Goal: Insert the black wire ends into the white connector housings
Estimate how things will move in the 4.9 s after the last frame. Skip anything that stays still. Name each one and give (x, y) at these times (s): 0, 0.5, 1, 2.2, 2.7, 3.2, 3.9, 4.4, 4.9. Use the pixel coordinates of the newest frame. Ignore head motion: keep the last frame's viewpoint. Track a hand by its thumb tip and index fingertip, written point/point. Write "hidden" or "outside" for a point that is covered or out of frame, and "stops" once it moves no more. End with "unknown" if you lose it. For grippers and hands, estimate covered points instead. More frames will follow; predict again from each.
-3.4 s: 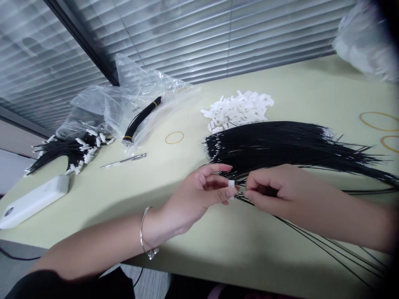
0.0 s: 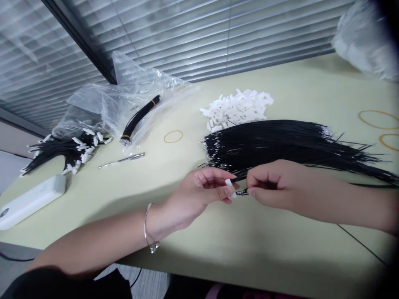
left hand: (241, 190)/(235, 179) (241, 191)/(234, 180) (240, 190)/(234, 180) (242, 195)/(235, 184) (243, 195)/(236, 186) (243, 196)/(235, 186) (243, 195)/(233, 183) (246, 196)/(236, 190) (246, 199)/(237, 195)
right hand: (249, 194)/(265, 203) (247, 196)/(260, 204) (248, 195)/(261, 203) (252, 198)/(263, 208) (251, 198)/(262, 210) (254, 195)/(262, 211) (244, 199)/(251, 209) (240, 194)/(243, 205) (239, 195)/(242, 213)

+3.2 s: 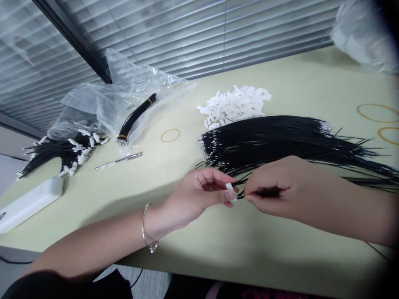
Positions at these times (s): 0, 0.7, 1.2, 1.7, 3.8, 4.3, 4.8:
left hand: (241, 194)/(233, 185) (240, 193)/(231, 182) (243, 195)/(234, 188) (244, 197)/(235, 193) unknown
right hand: (253, 193)/(261, 208) (242, 197)/(250, 207) (238, 192)/(241, 203) (236, 194)/(240, 212) unknown

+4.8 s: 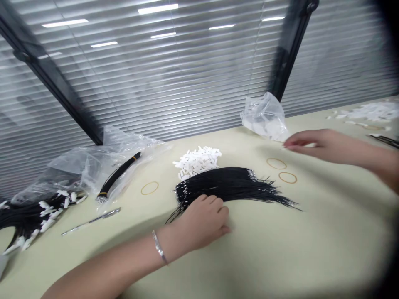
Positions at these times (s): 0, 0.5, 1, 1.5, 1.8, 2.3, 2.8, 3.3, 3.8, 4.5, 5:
white connector housing: hidden hidden (196, 195) (182, 209) (149, 189) (155, 187) (158, 190) (163, 193) (169, 197) (201, 230) (199, 227)
few black wires: hidden hidden hidden hidden hidden hidden hidden hidden (190, 191) (209, 223) (209, 222)
left hand: (229, 232)/(221, 217) outside/(234, 282) (192, 231)/(186, 195) (176, 207)/(183, 206) (147, 187)/(154, 184) (154, 183)/(162, 181) (159, 185)/(165, 185) (165, 188)/(171, 188) (170, 190)/(176, 192) (204, 227)/(205, 229) (201, 228)/(204, 224)
right hand: (274, 142)/(273, 150) (208, 169)/(211, 168) (195, 193)/(202, 202) (189, 213)/(194, 220) (201, 205)/(200, 209) (204, 189)/(199, 199) (189, 188)/(189, 193) (193, 190)/(194, 194) (190, 189)/(191, 195) (210, 222)/(218, 235) (210, 223)/(213, 231)

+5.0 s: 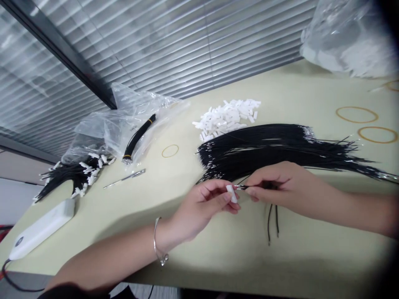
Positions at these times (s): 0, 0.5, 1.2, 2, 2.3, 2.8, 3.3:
few black wires: (243, 188) (247, 163) (239, 185) (241, 195) (242, 198) stops
left hand: (236, 196)/(237, 190) (229, 189)/(231, 186) (231, 191)/(232, 185) (234, 192)/(235, 186) (235, 192)/(234, 187) (236, 194)/(234, 188) (237, 195)/(234, 190)
right hand: (245, 189)/(247, 198) (254, 161)/(244, 165) (242, 192)/(251, 197) (248, 198)/(265, 204) (250, 202)/(265, 207) (250, 202)/(265, 208) (250, 203)/(259, 210)

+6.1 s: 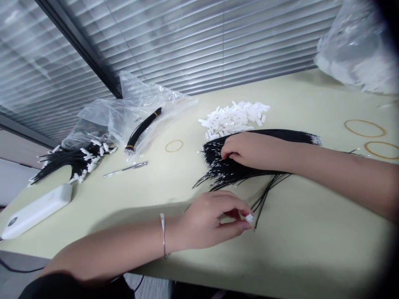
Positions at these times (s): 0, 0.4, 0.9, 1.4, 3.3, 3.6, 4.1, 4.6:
white connector housing: (249, 218) (248, 220) (249, 220) (248, 220) (233, 193) (234, 193) (237, 197) (237, 197)
few black wires: (263, 196) (262, 197) (263, 197) (262, 198) (251, 195) (246, 199) (246, 203) (246, 203)
few black wires: hidden hidden (234, 160) (230, 163) hidden (248, 190) stops
left hand: (254, 227)/(253, 222) (253, 226)/(252, 222) (252, 227)/(251, 224) (251, 227)/(251, 224) (242, 193)/(235, 181) (240, 194)/(234, 178) (241, 198)/(238, 184) (240, 199)/(238, 185)
right hand: (233, 154)/(224, 161) (234, 155)/(227, 163) (227, 161)/(226, 165) (225, 165)/(225, 170) unknown

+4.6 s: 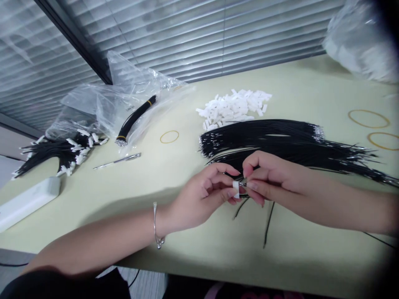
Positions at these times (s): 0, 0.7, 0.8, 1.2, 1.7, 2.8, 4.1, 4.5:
white connector housing: (236, 189) (239, 191) (239, 192) (239, 194) stops
few black wires: (244, 196) (251, 201) (250, 201) (251, 203) stops
few black wires: (244, 182) (245, 184) (245, 186) (245, 189) stops
left hand: (239, 191)/(237, 177) (242, 192)/(239, 179) (243, 193)/(240, 181) (242, 196)/(238, 184) (243, 200)/(235, 190) (245, 201)/(234, 188) (245, 198)/(232, 186) (246, 197)/(233, 187)
right hand: (249, 181)/(248, 184) (250, 183)/(253, 187) (249, 185)/(252, 189) (247, 188)/(250, 193) (245, 193)/(250, 193) (246, 194)/(254, 193) (251, 193)/(255, 200) (252, 194)/(257, 204)

